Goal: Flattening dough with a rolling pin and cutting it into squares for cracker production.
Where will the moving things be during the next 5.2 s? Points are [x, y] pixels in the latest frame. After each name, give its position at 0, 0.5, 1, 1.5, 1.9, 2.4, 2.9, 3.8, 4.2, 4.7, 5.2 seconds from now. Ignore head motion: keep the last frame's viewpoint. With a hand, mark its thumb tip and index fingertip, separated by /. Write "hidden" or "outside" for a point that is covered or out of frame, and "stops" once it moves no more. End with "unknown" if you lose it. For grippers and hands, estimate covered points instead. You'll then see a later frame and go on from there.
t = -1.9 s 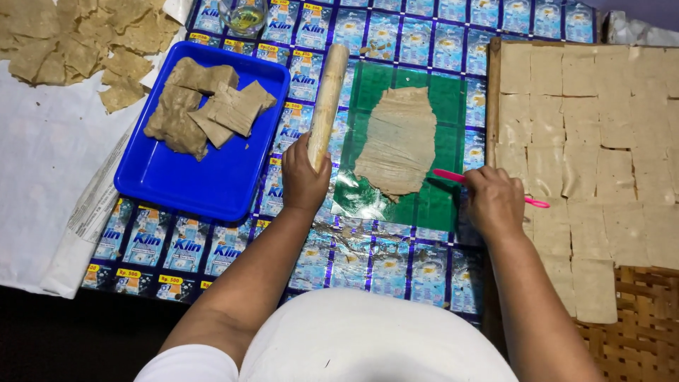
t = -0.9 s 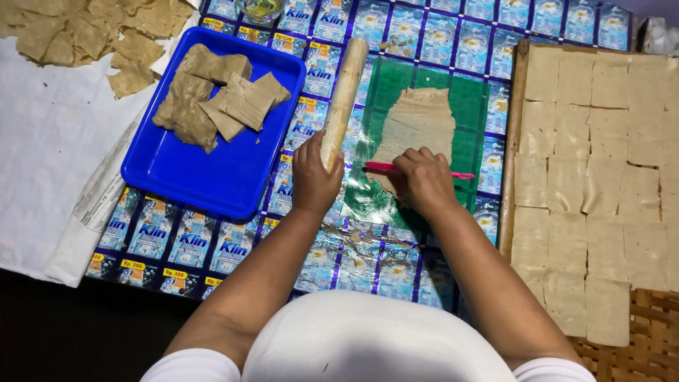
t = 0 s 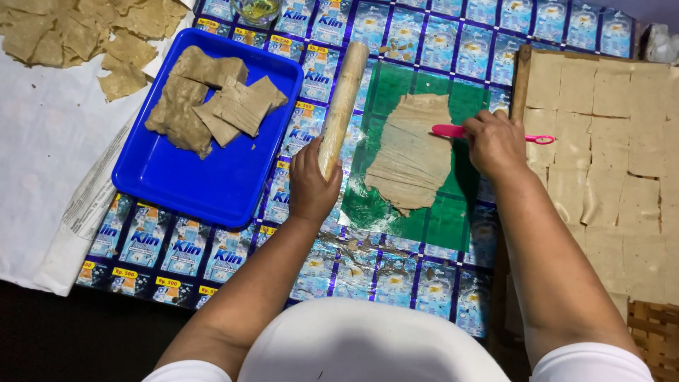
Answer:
pink plastic spatula: [483, 134] [429, 122] [467, 224] [399, 216] [509, 147] [440, 88] [486, 140] [442, 197] [450, 155] [410, 206] [408, 203]
left hand: [338, 161]/[321, 139] [338, 160]/[320, 137] [337, 160]/[319, 137] [391, 208]/[400, 184] [395, 218]/[398, 205] [393, 209]/[387, 198] [384, 202]/[392, 194] [386, 203]/[390, 198] [385, 204]/[389, 200] [381, 205]/[397, 186] [382, 206]/[397, 188]
right hand: [470, 135]/[468, 136] [416, 123]/[414, 120] [460, 214]/[462, 223] [422, 232]/[408, 225] [509, 146]/[514, 151] [434, 87]/[439, 97] [482, 141]/[491, 146] [438, 201]/[443, 208] [447, 159]/[453, 164] [408, 211]/[416, 211] [404, 209]/[414, 205]

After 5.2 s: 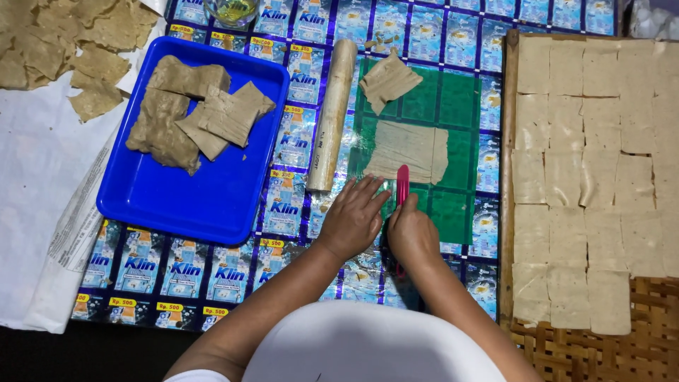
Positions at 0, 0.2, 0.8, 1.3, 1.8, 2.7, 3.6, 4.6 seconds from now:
pink plastic spatula: [402, 204] [403, 185] [447, 172] [460, 172] [452, 129] [491, 106] [432, 169] [449, 172]
rectangular dough piece: hidden hidden [417, 152] [417, 152] [417, 152] [417, 152] [398, 158] [439, 216]
narrow dough strip: hidden hidden hidden [438, 144] [483, 124] stops
left hand: [377, 210]/[391, 191] [377, 210]/[390, 191] [383, 209]/[389, 185] [378, 208]/[386, 186] [381, 204]/[385, 182] [384, 187]/[389, 164] [362, 139]/[393, 146] [422, 178]/[419, 192]
right hand: [399, 210]/[408, 205] [399, 191]/[407, 189] [450, 186]/[454, 170] [464, 184]/[456, 161] [455, 136]/[465, 135] [501, 121]/[504, 114] [457, 201]/[450, 167] [489, 214]/[462, 210]

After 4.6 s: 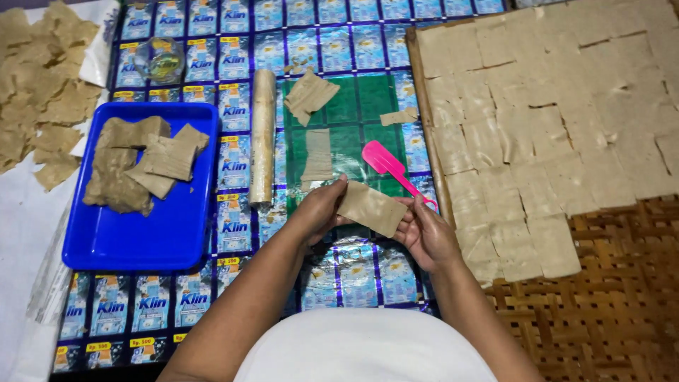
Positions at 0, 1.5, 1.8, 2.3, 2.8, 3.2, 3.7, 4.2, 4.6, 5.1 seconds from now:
pink plastic spatula: [396, 172] [396, 172] [396, 172] [406, 162] [366, 204] [368, 142] [415, 144] [390, 149] [371, 141] [338, 140]
flattened dough sheet: [317, 155] [317, 155] [317, 155] [317, 155] [317, 155] [332, 125] [341, 131] [341, 131] [343, 121] [335, 111]
rectangular dough piece: [372, 208] [629, 240] [594, 241] stops
wrinkled dough offcut: [310, 95] [310, 95] [310, 95] [310, 95] [310, 95] [310, 95] [326, 95] [323, 96] [326, 100] [330, 94]
narrow dough strip: [399, 117] [399, 117] [399, 117] [399, 117] [399, 117] [399, 117] [384, 123] [368, 119] [352, 115] hidden
small dough scrap: hidden [331, 201] [331, 201] [331, 201] [317, 197] [325, 145] hidden hidden hidden hidden
left hand: [347, 175]/[354, 190] [429, 218]/[434, 213] [422, 216]/[431, 210] [342, 213]/[344, 196] [318, 225]/[323, 209] [324, 152]/[323, 132] [320, 112]/[311, 90] [312, 105]/[299, 79] [311, 100]/[306, 86] [314, 90]/[315, 68]
right hand: [422, 198]/[398, 199] [678, 249]/[644, 245] [660, 257]/[660, 261] [411, 196]/[411, 174] [374, 210]/[363, 201] [367, 145]/[364, 142] [408, 160]/[405, 143] [385, 158]/[386, 139] [372, 152]/[365, 130] [332, 151]/[338, 130]

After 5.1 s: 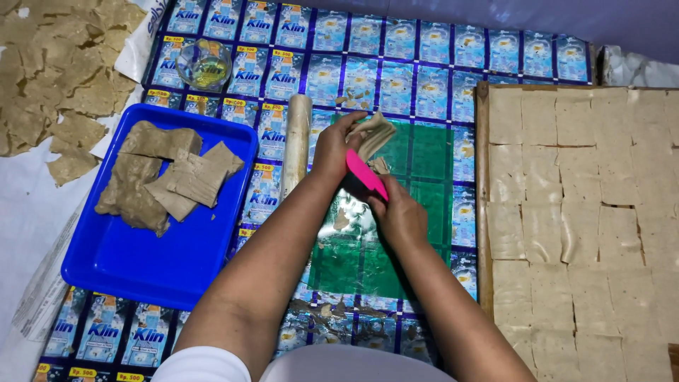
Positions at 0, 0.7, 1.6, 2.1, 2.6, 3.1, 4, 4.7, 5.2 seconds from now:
pale rolling pin: [295, 157] [295, 157] [305, 159] [389, 159] [390, 153] [388, 151] [382, 198] [387, 174] [385, 196]
pink plastic spatula: [373, 181] [411, 173] [345, 289] [351, 286] stops
flattened dough sheet: [381, 167] [403, 158] [389, 164] stops
left hand: [361, 137]/[366, 115] [386, 175]/[396, 149] [298, 206]/[281, 171] [379, 171]/[376, 147] [368, 121]/[358, 97] [359, 120]/[355, 96] [349, 176]/[348, 147] [353, 149]/[353, 119] [352, 202]/[348, 173]
right hand: [369, 202]/[379, 180] [414, 189]/[407, 169] [353, 276]/[360, 240] [428, 139]/[435, 145] [425, 128]/[438, 102] [425, 127]/[436, 98] [418, 179]/[433, 153] [420, 151]/[430, 130] [406, 210]/[434, 178]

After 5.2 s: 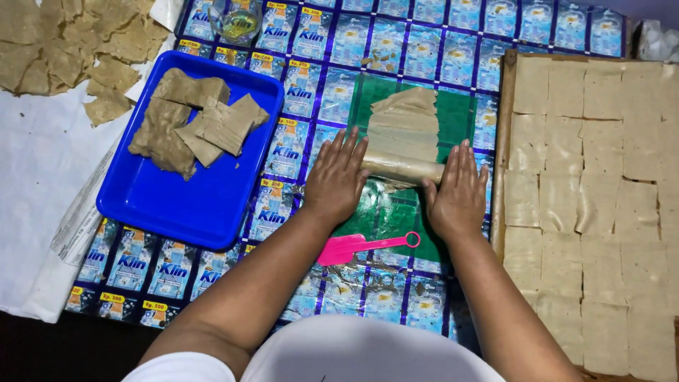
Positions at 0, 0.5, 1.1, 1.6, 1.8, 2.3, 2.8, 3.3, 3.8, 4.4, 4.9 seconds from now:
pale rolling pin: [402, 168] [405, 145] [398, 164] [394, 192] [399, 168] [393, 203] [401, 146] [401, 146] [394, 196] [393, 206] [392, 207]
pink plastic spatula: [364, 246] [364, 246] [364, 246] [364, 246] [364, 246] [364, 246] [364, 246] [364, 246] [364, 246] [364, 246] [360, 274]
left hand: [368, 169]/[365, 140] [375, 114]/[370, 90] [364, 129]/[360, 98] [360, 178]/[358, 151] [369, 134]/[364, 111] [354, 212]/[356, 181] [373, 102]/[362, 73] [366, 109]/[359, 71] [354, 211]/[354, 180] [359, 224]/[351, 190] [357, 230]/[349, 200]
right hand: [424, 181]/[456, 148] [436, 118]/[451, 96] [433, 130]/[444, 110] [424, 193]/[451, 163] [435, 143]/[455, 121] [422, 225]/[449, 192] [440, 112]/[456, 86] [436, 110]/[455, 83] [422, 225]/[443, 190] [416, 241]/[442, 206] [380, 278]/[376, 265]

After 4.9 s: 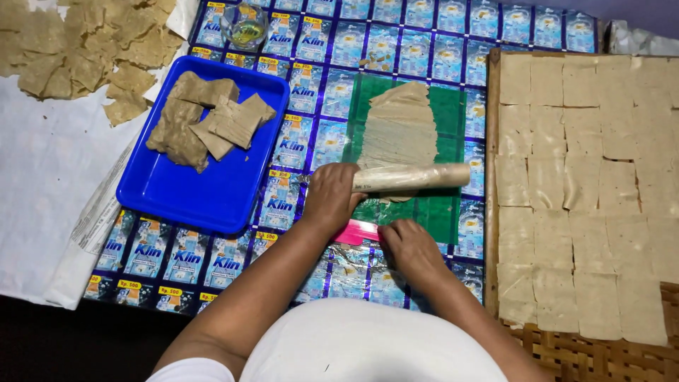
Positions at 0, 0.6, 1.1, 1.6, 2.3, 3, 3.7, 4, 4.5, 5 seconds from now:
pale rolling pin: [395, 178] [313, 112] [316, 110] [314, 109] stops
pink plastic spatula: [369, 231] [489, 147] [470, 130] [418, 121] [471, 184] [409, 178] [446, 225] [425, 212] [425, 193] [430, 163]
left hand: [363, 199]/[356, 170] [319, 161]/[301, 134] [320, 162]/[305, 140] [320, 162]/[306, 139] [319, 162]/[306, 139] [319, 163]/[305, 140] [403, 199]/[396, 189] [358, 150]/[354, 150] [359, 181]/[368, 160] [365, 190]/[375, 173]
right hand: [385, 243]/[382, 231] [494, 152]/[488, 150] [466, 131]/[465, 137] [416, 125]/[414, 127] [469, 190]/[466, 190] [405, 182]/[404, 184] [437, 223]/[441, 233] [420, 216]/[429, 222] [422, 195]/[430, 196] [428, 163]/[436, 165]

